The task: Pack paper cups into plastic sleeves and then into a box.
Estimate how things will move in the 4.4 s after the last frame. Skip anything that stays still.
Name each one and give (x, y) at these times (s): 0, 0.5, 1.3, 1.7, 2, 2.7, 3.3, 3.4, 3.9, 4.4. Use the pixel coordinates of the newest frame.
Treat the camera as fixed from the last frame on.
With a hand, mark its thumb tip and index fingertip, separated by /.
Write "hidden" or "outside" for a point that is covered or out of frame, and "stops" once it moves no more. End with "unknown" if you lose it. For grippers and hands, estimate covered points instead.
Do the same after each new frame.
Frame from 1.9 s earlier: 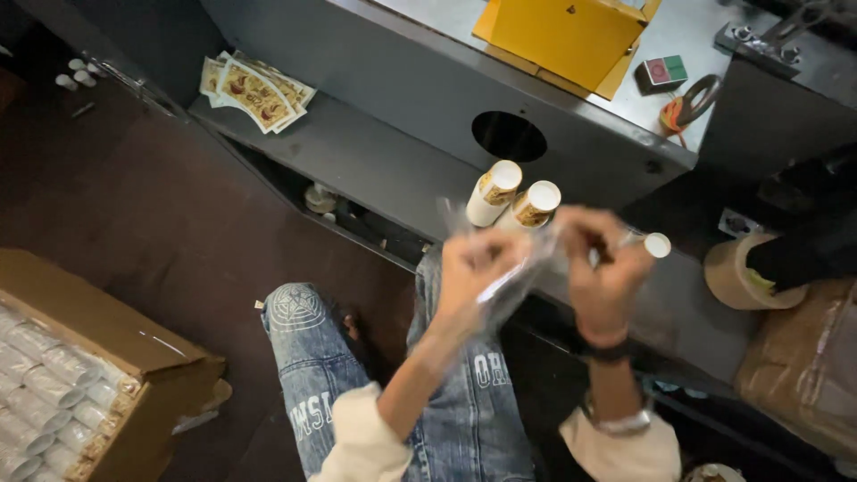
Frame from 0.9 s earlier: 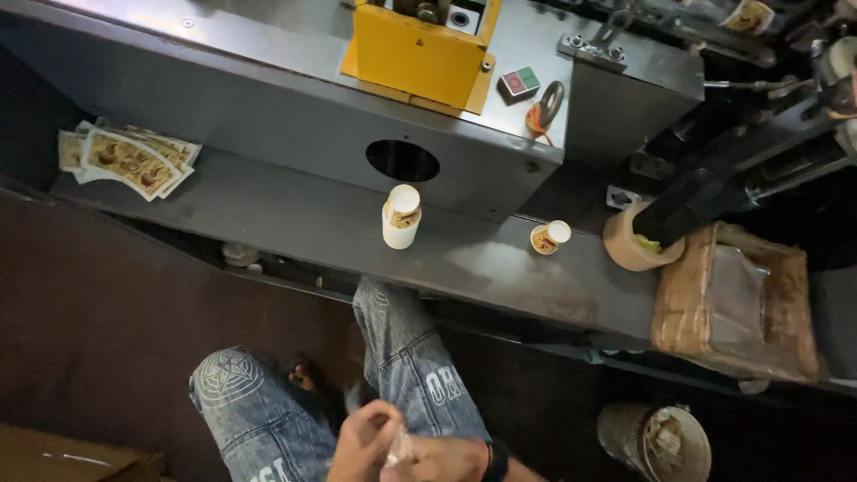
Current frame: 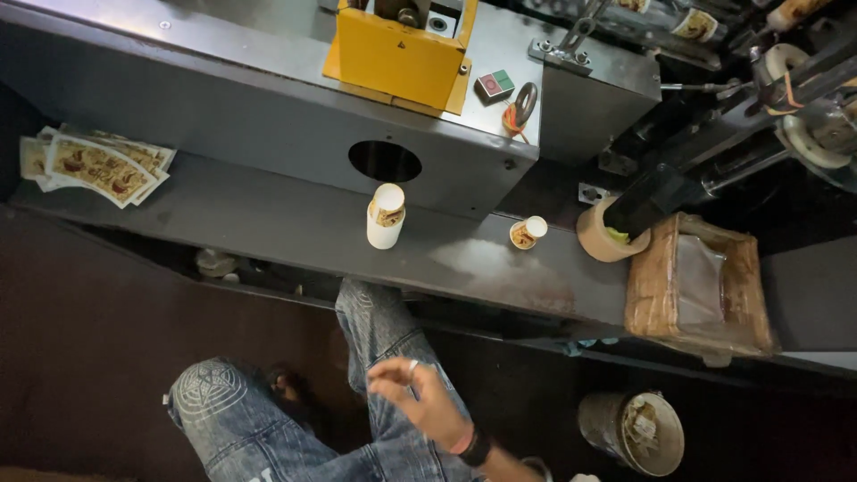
long stack of printed paper cups: hidden outside (536, 295) (421, 348) (323, 426) (397, 378) (384, 377) (386, 378) (418, 252) (411, 233)
clear plastic sleeve: hidden (275, 412) (277, 430) (256, 446) (203, 444) (258, 442) (309, 440) (309, 439) (293, 454) (295, 450)
right hand: (381, 389)/(371, 379) outside outside (384, 416)/(371, 390) (366, 452)/(377, 391) (398, 391)/(397, 358) (375, 414)/(375, 369) (375, 413)/(376, 367) (397, 276)/(419, 249) (401, 290)/(423, 259)

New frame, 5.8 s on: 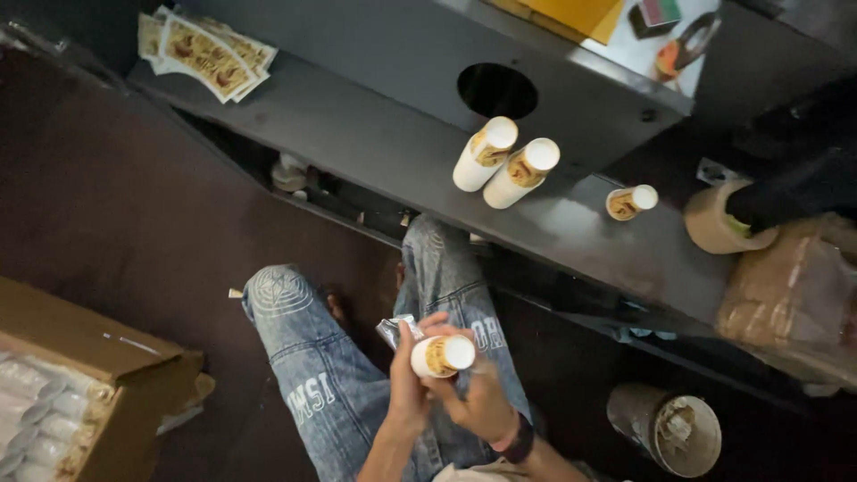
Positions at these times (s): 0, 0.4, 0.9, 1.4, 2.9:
clear plastic sleeve: (398, 331) (416, 325) (438, 319) (460, 312) (527, 276)
stack of printed paper cups: (442, 356) (698, 218) (669, 199) stops
left hand: (400, 323)/(444, 317) (420, 332)/(423, 308) (450, 350)/(470, 369) (448, 337)/(448, 330) (516, 277)/(524, 281)
right hand: (437, 379)/(450, 334) (644, 229)/(711, 208) (540, 288)/(569, 252) (477, 303)/(478, 302) (559, 245)/(556, 244)

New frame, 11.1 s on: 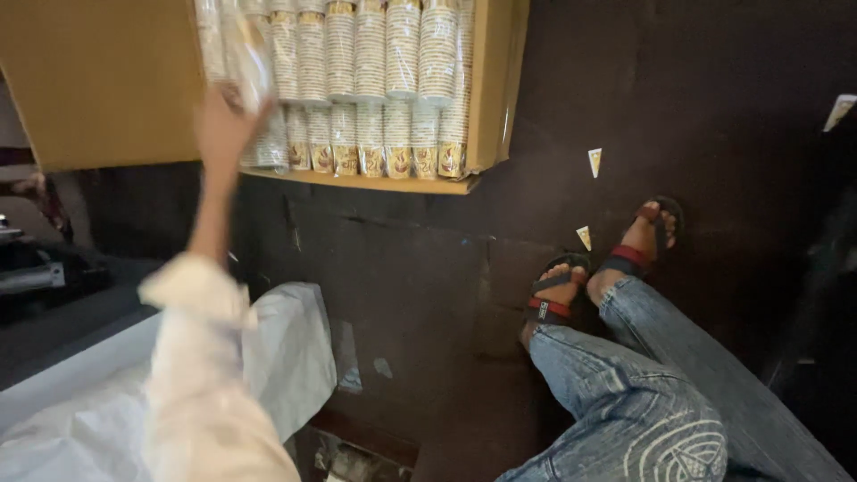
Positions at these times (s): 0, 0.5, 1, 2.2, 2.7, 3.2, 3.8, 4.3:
long stack of printed paper cups: (252, 60) (346, 97) hidden hidden hidden hidden hidden hidden
left hand: (273, 105)/(233, 92) (362, 122)/(332, 109) (658, 372)/(668, 357) outside/(699, 478) outside outside outside (629, 439)/(636, 443)

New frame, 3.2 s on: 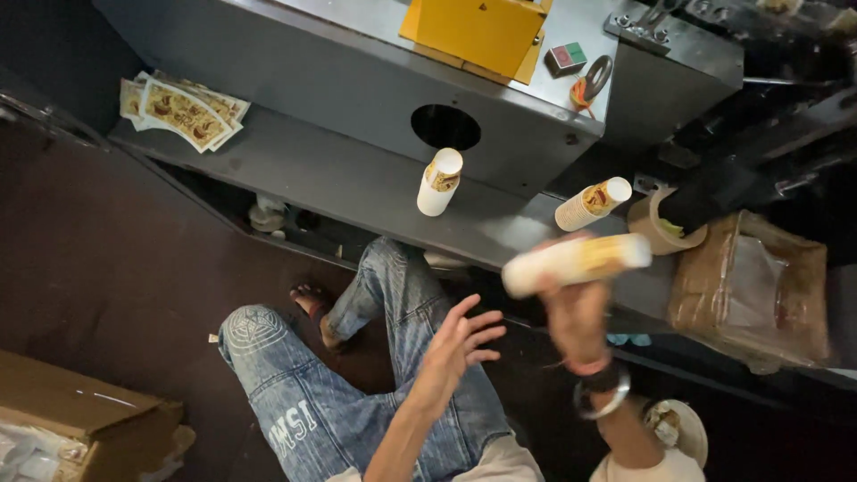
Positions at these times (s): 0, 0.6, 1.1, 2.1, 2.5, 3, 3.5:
stack of printed paper cups: (593, 204) (539, 216) (454, 208) (464, 193) stops
stack of printed paper cups: (576, 264) (586, 188) (475, 173) (521, 208) (498, 215) stops
left hand: (455, 316)/(476, 299) (434, 324)/(450, 317) (352, 336)/(361, 329) (363, 333)/(372, 328) (361, 328)/(370, 323) (370, 319)/(379, 312) (356, 328)/(365, 322)
right hand: (544, 276)/(569, 240) (526, 220)/(558, 199) (450, 211)/(474, 182) (516, 222)/(565, 183) (652, 234)/(679, 215) outside (622, 172)/(654, 124)

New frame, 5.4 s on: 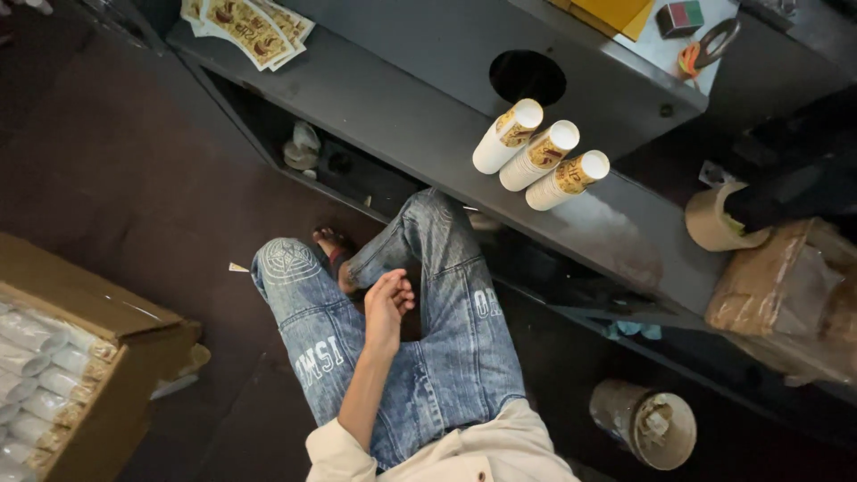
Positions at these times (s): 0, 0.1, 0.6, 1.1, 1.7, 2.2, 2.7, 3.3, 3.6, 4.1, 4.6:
short stack of printed paper cups: hidden hidden (612, 151) (594, 168) (632, 210) (610, 215) (556, 272) (556, 271) (553, 275) (551, 273) (634, 191)
left hand: (395, 276)/(404, 273) (392, 277)/(401, 273) (387, 276)/(396, 273) (391, 279)/(401, 277) (391, 283)/(399, 279) (394, 283)/(403, 280) (523, 283)/(526, 284) (521, 292)/(518, 281) (541, 286)/(524, 287) (543, 292)/(517, 279) (456, 290)/(466, 283)
right hand: (765, 219)/(820, 172) (695, 200)/(750, 145) (583, 181)/(627, 102) (553, 195)/(583, 172) (595, 222)/(639, 200) (584, 224)/(637, 197) (553, 284)/(553, 250) (561, 288)/(561, 247) (554, 290)/(559, 250) (566, 289)/(553, 250) (599, 201)/(633, 177)

